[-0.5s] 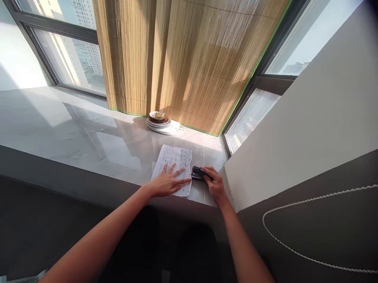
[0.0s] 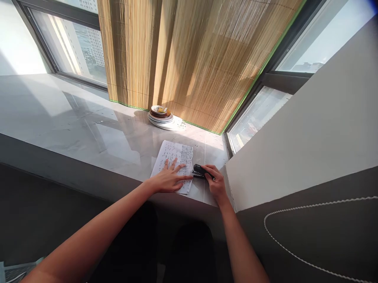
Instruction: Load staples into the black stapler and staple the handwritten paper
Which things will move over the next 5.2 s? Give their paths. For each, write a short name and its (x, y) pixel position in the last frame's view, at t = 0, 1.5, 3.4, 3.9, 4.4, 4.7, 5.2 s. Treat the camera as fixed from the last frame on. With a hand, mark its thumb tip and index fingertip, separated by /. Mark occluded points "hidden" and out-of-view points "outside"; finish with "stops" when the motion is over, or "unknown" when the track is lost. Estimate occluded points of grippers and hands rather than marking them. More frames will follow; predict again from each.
black stapler: (200, 171) (196, 170) (174, 166) stops
handwritten paper: (173, 167) (173, 167) (192, 173) (176, 167) (155, 163) (171, 159) (178, 171)
right hand: (206, 172)/(201, 166) (204, 176)/(193, 166) (201, 153)/(201, 147) (177, 146)/(179, 140) (156, 142)/(160, 134) (174, 147)/(179, 141) (182, 149)/(186, 143)

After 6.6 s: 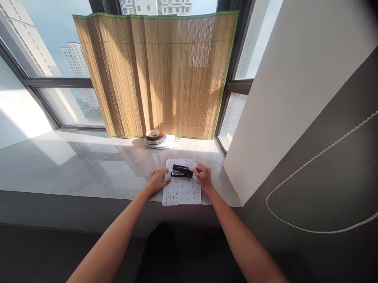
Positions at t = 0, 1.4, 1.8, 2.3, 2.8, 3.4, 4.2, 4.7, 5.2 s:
black stapler: (182, 171) (172, 172) (178, 168) (184, 171) (184, 171) (184, 171) (184, 170) (184, 163) (184, 161)
small strip of staples: hidden hidden (159, 180) (182, 172) (204, 164) (201, 157) stops
left hand: (169, 179)/(169, 172) (159, 171)/(162, 167) (160, 174)/(163, 171) (167, 181)/(168, 179) (161, 180)/(159, 175) (157, 170)/(158, 171) (159, 159)/(162, 158) (158, 158)/(162, 157) (168, 155)/(170, 155)
right hand: (195, 168)/(196, 176) (176, 175)/(170, 174) (182, 171)/(179, 166) (169, 189)/(167, 184) (201, 164)/(202, 164) (201, 157)/(202, 157) (182, 172)/(177, 164) (185, 166)/(179, 158) (184, 164)/(180, 156)

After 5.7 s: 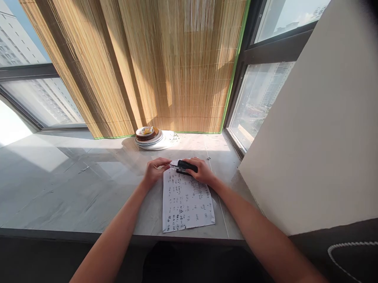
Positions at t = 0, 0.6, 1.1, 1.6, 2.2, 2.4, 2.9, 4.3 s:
black stapler: (187, 167) (186, 170) (185, 170) (188, 168) (185, 173) (188, 167) (222, 181) (208, 188)
handwritten paper: (187, 197) (187, 197) (187, 197) (187, 197) (187, 197) (187, 197) (179, 194) (179, 194)
left hand: (171, 166)/(172, 160) (176, 170)/(174, 165) (176, 172)/(176, 168) (175, 170)/(174, 168) (178, 173)/(174, 168) (178, 173)/(177, 168) (185, 184)/(190, 182) (192, 211)/(205, 202)
right hand: (186, 170)/(181, 161) (185, 172)/(179, 164) (185, 172)/(179, 164) (188, 169)/(184, 160) (184, 174)/(178, 165) (188, 168)/(183, 160) (220, 179)/(215, 170) (212, 193)/(195, 183)

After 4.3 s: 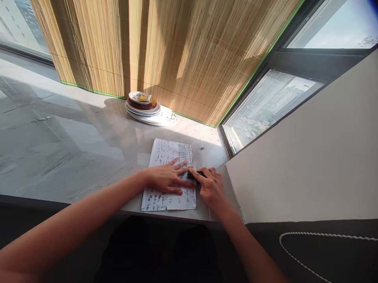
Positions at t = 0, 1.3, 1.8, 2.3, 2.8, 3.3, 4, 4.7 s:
black stapler: (197, 175) (184, 172) (184, 172) (184, 172) (184, 172) (184, 172) (184, 172) (181, 156)
handwritten paper: (170, 175) (170, 175) (176, 174) (141, 175) (178, 180) (177, 180) (181, 184) (181, 184)
left hand: (181, 193)/(194, 187) (152, 134)/(146, 143) (116, 123)/(114, 135) (86, 117)/(91, 134) (157, 135)/(151, 144) (165, 150)/(167, 146) stops
right hand: (202, 180)/(188, 168) (215, 165)/(210, 159) (177, 145)/(184, 138) (146, 141)/(158, 130) (179, 148)/(186, 141) (182, 158)/(183, 147) (188, 164)/(189, 160) (185, 158)/(180, 148)

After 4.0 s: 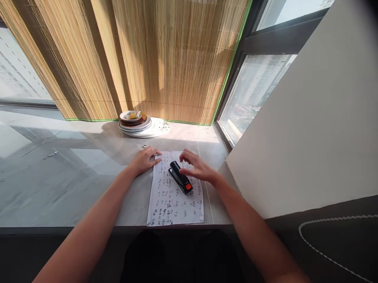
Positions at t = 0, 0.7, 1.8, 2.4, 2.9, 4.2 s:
black stapler: (181, 177) (177, 163) (178, 158) (177, 155) (182, 152) (174, 170)
left hand: (160, 159)/(161, 155) (161, 160)/(162, 156) (163, 163)/(162, 152) (161, 153)/(167, 153) (159, 150)/(162, 149) (142, 150)/(147, 145)
right hand: (180, 170)/(182, 165) (178, 163)/(172, 155) (180, 163)/(175, 156) (181, 162)/(170, 161) (184, 156)/(180, 150) (199, 150)/(200, 144)

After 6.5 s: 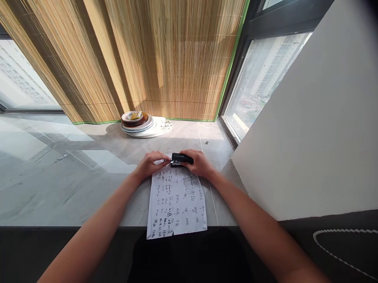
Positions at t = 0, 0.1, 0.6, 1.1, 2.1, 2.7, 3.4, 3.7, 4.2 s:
black stapler: (182, 160) (182, 160) (183, 158) (181, 163) (213, 179) (214, 180) (204, 180) (202, 181) (199, 181)
handwritten paper: (177, 199) (177, 199) (177, 199) (177, 199) (160, 189) (164, 187) stops
left hand: (169, 163)/(171, 161) (169, 163)/(171, 161) (167, 162)/(170, 161) (170, 162)/(167, 161) (187, 198)/(196, 176) (191, 198)/(197, 174) (193, 201)/(197, 171) stops
right hand: (182, 162)/(178, 154) (182, 163)/(178, 155) (183, 161)/(180, 152) (180, 167)/(175, 158) (208, 185)/(207, 173) (206, 186)/(206, 175) (196, 184)/(186, 172) (193, 184)/(183, 174) (193, 184)/(184, 177)

